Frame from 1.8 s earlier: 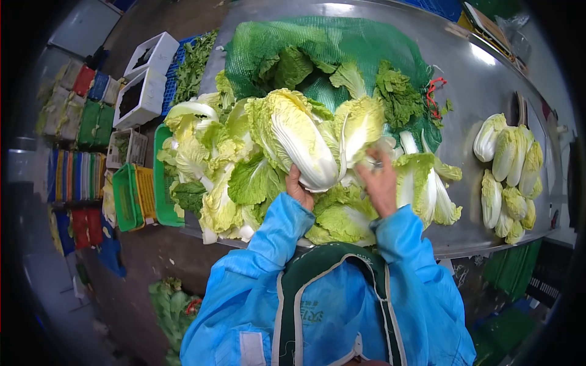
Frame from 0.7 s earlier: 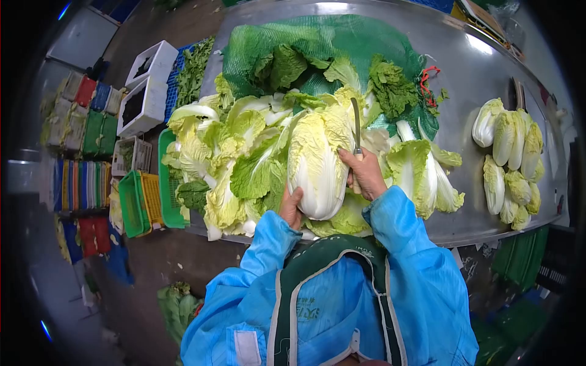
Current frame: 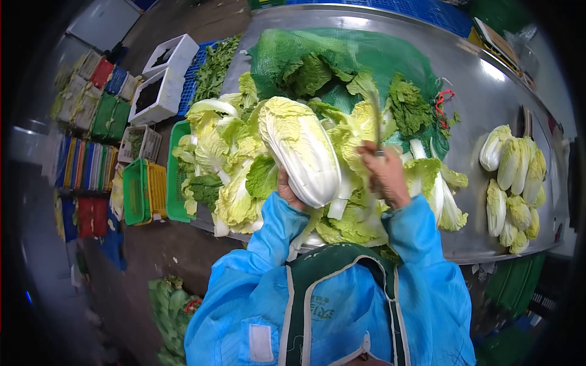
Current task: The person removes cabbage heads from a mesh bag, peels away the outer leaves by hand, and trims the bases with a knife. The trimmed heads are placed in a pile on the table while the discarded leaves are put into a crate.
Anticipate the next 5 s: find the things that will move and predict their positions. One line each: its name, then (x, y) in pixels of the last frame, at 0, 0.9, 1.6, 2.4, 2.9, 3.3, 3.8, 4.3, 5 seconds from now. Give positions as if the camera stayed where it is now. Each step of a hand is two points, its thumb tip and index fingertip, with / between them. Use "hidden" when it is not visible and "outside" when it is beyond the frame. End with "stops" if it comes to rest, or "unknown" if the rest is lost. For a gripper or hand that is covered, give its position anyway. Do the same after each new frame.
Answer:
small curved knife: (377, 133) (359, 136) (376, 144) (348, 140) (386, 150) (355, 123) (404, 146) (388, 128) (397, 140)
pale napa cabbage head: (299, 151) (313, 163) (292, 158) (306, 145) (296, 146) (316, 147) (288, 142) (332, 144) (337, 141)
left hand: (282, 168)/(301, 144) (292, 180)/(313, 161) (277, 174)/(293, 156) (312, 159)/(293, 151) (284, 160)/(294, 145) (306, 171)/(315, 149) (274, 163)/(287, 139) (317, 167)/(333, 140) (326, 170)/(338, 143)
right hand: (361, 158)/(366, 149) (343, 152)/(343, 155) (357, 159)/(359, 158) (337, 164)/(352, 151) (377, 160)/(379, 162) (348, 150)/(347, 144) (380, 166)/(383, 160) (368, 153)/(367, 149) (379, 153)/(378, 148)

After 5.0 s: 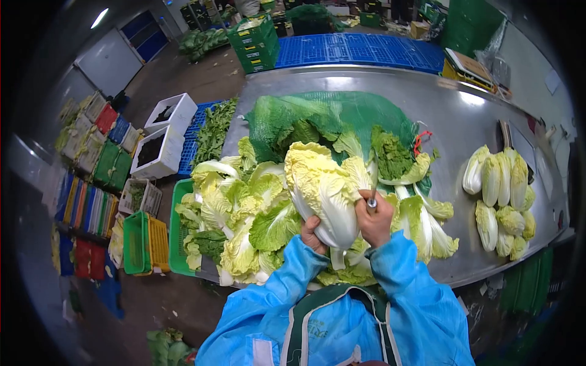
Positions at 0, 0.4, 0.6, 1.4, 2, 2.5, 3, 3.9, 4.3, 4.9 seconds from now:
small curved knife: (374, 186) (374, 187) (375, 176) (407, 190) (468, 202) (512, 222) (531, 186) hidden hidden hidden
pale napa cabbage head: (324, 194) (327, 195) (329, 188) (363, 179) (451, 171) (527, 191) (532, 177) hidden hidden hidden
green mesh bag: (334, 126) (334, 126) (334, 126) (334, 126) (334, 126) (334, 126) (334, 126) (346, 143) (355, 136) (324, 144)
heap of loose cabbage leaves: (240, 218) (240, 218) (240, 218) (240, 218) (240, 218) (240, 218) (282, 207) (235, 204) (213, 190) (200, 184)
left hand: (317, 218)/(326, 196) (322, 223)/(333, 204) (331, 219)/(329, 196) (356, 197)/(358, 185) (449, 193)/(440, 171) (497, 200)/(492, 171) (379, 259)/(394, 232) (261, 255)/(264, 238) (223, 221)/(225, 202) (199, 201)/(192, 189)
right hand: (359, 199)/(358, 195) (364, 199)/(360, 194) (364, 188)/(363, 186) (390, 208)/(392, 191) (462, 209)/(456, 204) (526, 209)/(519, 202) (522, 182)/(521, 183) (440, 164)/(445, 162) (472, 127)/(478, 118) (405, 175)/(409, 173)

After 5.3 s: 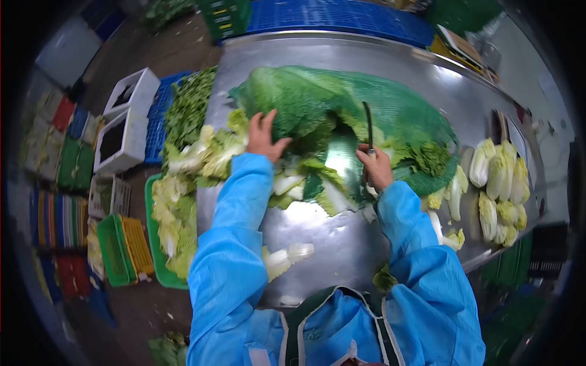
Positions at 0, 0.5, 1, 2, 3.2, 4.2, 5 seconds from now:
small curved knife: (370, 135) (410, 123) (390, 56) (420, 163) (382, 154) (410, 203) (372, 173)
large napa cabbage head: hidden hidden hidden (370, 198) (362, 142) (335, 221) (328, 204)
green mesh bag: (343, 124) (356, 128) (356, 114) (359, 178) (350, 182) stops
long green napa cabbage: hidden hidden hidden (352, 146) (382, 154) stops
left hand: (280, 139)/(268, 113) (210, 85)/(216, 81) (272, 143)/(275, 139) (293, 188)/(300, 184) (354, 144)/(355, 145) (308, 244)/(293, 200) (288, 238)/(305, 219)
right hand: (361, 154)/(363, 150) (395, 138)/(394, 134) (376, 76)/(378, 71) (414, 172)/(414, 170) (378, 159)/(379, 153) (395, 224)/(393, 224) (369, 201)/(367, 183)

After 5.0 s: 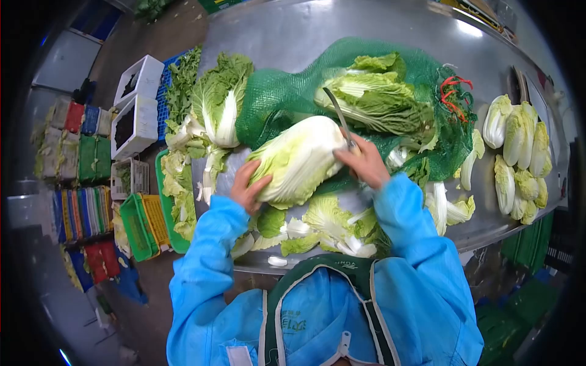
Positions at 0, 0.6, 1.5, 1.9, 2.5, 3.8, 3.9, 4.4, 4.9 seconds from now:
small curved knife: (342, 124) (311, 206) (303, 195) (294, 188) (289, 199) (250, 180) (247, 189) (269, 162) (279, 187)
large napa cabbage head: (295, 160) (278, 219) (280, 207) (274, 214) (270, 239) (235, 203) (227, 208) (215, 225) (197, 219)
left hand: (263, 197)/(270, 177) (270, 250)/(252, 205) (276, 234)/(260, 197) (271, 243)/(251, 212) (262, 243)/(241, 228) (239, 219)/(206, 217) (242, 215)/(217, 212) (213, 247)/(223, 223) (191, 238)/(199, 214)
right hand: (337, 155)/(340, 136) (319, 225)/(325, 218) (310, 206)/(313, 202) (294, 206)/(295, 205) (283, 221)/(285, 208) (251, 207)/(258, 189) (247, 212)/(252, 195) (270, 183)/(275, 170) (259, 202)/(267, 185)

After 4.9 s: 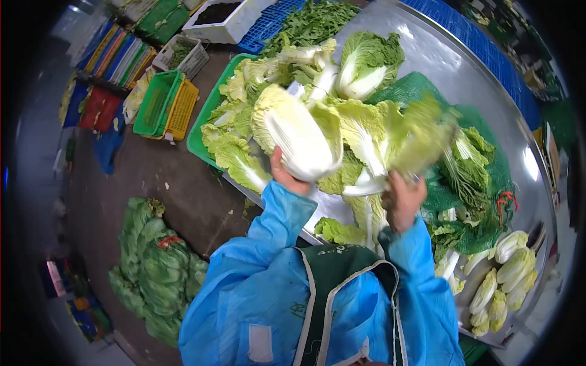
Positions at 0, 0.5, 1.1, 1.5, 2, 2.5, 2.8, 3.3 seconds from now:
small curved knife: (414, 172) (356, 144) (448, 151) (403, 146) (463, 183) (463, 223) (479, 235) (485, 262)
large napa cabbage head: (293, 135) (326, 130) (317, 136) (348, 153) (386, 178) (393, 182) (369, 167) (437, 264)
left hand: (276, 148)/(293, 132) (344, 154)/(313, 136) (321, 149)/(305, 138) (354, 169)/(328, 141) (349, 177)/(383, 180) (372, 197)/(373, 181) (365, 184)/(397, 183) (434, 258)/(435, 279)
right hand: (390, 169)/(399, 162) (350, 171)/(364, 151) (417, 167)/(422, 156) (390, 175)/(395, 159) (452, 200)/(442, 186) (452, 219)/(450, 218) (471, 237)/(471, 233) (472, 279)/(472, 258)

